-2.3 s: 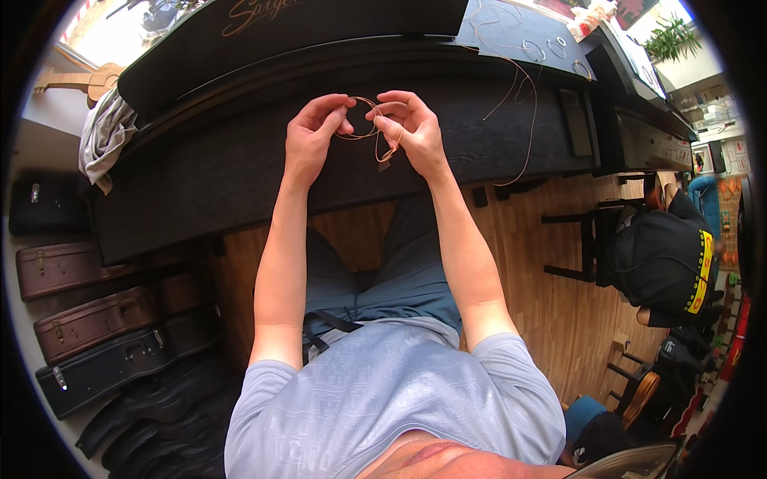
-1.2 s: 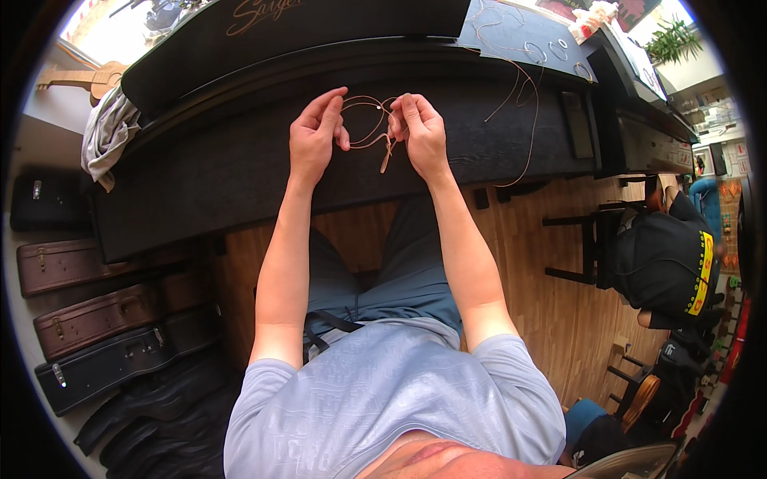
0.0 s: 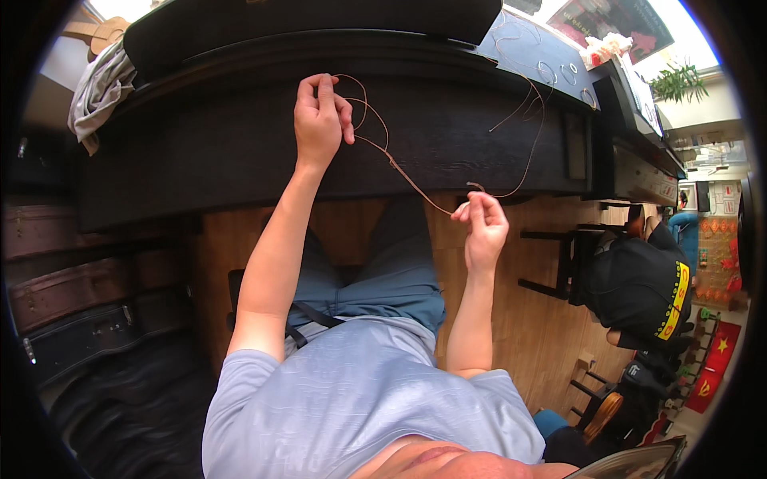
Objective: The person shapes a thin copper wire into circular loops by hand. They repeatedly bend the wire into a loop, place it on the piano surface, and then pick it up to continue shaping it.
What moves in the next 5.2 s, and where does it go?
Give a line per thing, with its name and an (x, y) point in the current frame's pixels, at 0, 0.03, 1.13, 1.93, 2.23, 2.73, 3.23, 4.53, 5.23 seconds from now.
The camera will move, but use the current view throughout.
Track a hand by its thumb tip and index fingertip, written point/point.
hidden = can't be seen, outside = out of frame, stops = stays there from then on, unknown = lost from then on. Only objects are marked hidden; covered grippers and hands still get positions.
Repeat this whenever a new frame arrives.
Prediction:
long thin copper wire: (386, 141) (386, 144) (381, 151) (378, 145) (370, 146) (378, 143) (373, 141) (456, 149) (456, 250)
left hand: (328, 77)/(339, 81) (325, 77)/(337, 82) (372, 99)/(362, 120) (362, 93)/(354, 115) (360, 93)/(355, 115) (361, 94)/(354, 117) (352, 91)/(346, 115) (356, 93)/(361, 102) (423, 233)/(430, 232)
right hand: (473, 199)/(468, 194) (468, 204)/(465, 196) (357, 207)/(372, 187) (380, 185)/(375, 175) (369, 200)/(358, 193) (376, 186)/(368, 177) (390, 172)/(376, 179) (407, 196)/(392, 196) (372, 285)/(356, 286)

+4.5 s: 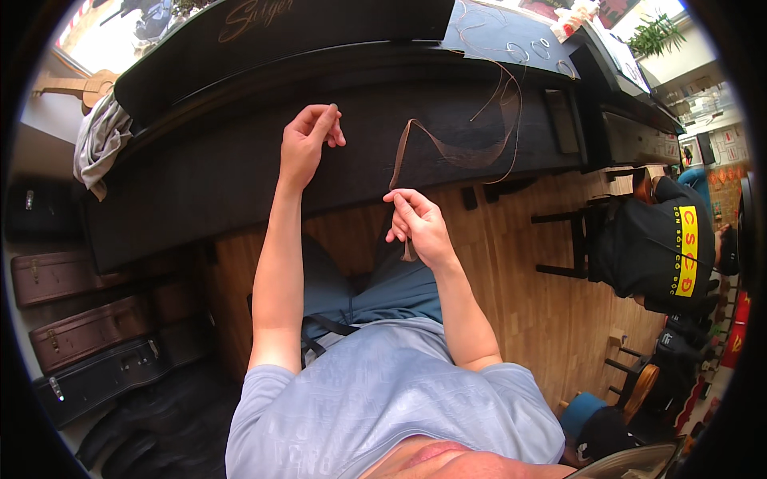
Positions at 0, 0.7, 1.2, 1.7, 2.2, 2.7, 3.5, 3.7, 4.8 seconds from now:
long thin copper wire: (437, 144) (445, 239) (383, 214) (448, 185) (479, 190) (520, 86) (466, 59) (467, 58) (498, 63)
left hand: (333, 109)/(339, 117) (414, 228)/(420, 227) (283, 198)/(284, 178) (313, 116)/(326, 108) (426, 139)/(428, 146) outside outside outside (463, 21)/(459, 15)
right hand: (398, 197)/(385, 200) (374, 286)/(360, 289) (496, 249)/(479, 264) (560, 258)/(545, 265) (586, 252)/(574, 254) (556, 193)/(546, 186) (479, 98)/(471, 98) (476, 94)/(468, 95) (470, 157)/(464, 150)

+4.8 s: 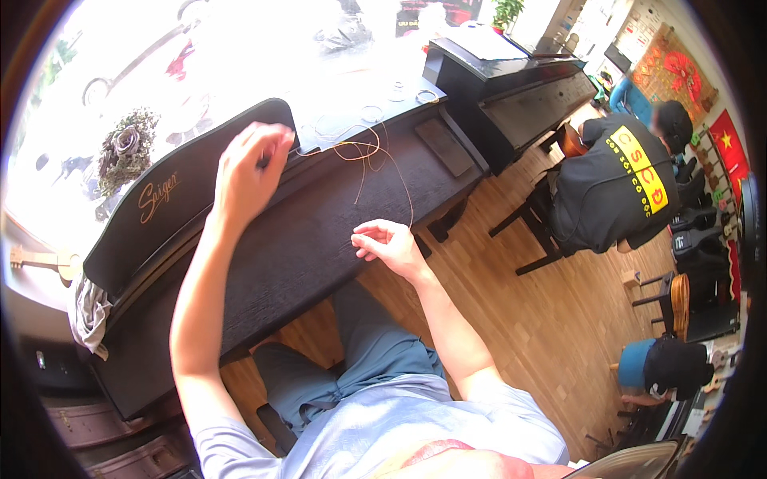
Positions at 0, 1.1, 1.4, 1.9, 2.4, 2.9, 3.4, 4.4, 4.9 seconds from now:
small coil of bronze wire: (425, 97) (430, 109) (430, 116) (282, 238) (267, 246) (267, 237) (268, 244) stops
left hand: (285, 141)/(282, 135) (271, 237)/(269, 243) (270, 239)/(269, 244) (261, 242)/(264, 239) (262, 245)/(255, 233) (260, 242)/(251, 231) (265, 242)/(258, 231) (262, 241)/(260, 231) (264, 243)/(261, 239)
right hand: (357, 238)/(355, 232) (430, 111)/(434, 101) (434, 105)/(438, 96) (289, 223)/(289, 218) (277, 233)/(280, 227) (278, 234)/(278, 222) (275, 240)/(272, 224) (276, 239)/(276, 233) (278, 236)/(279, 228)

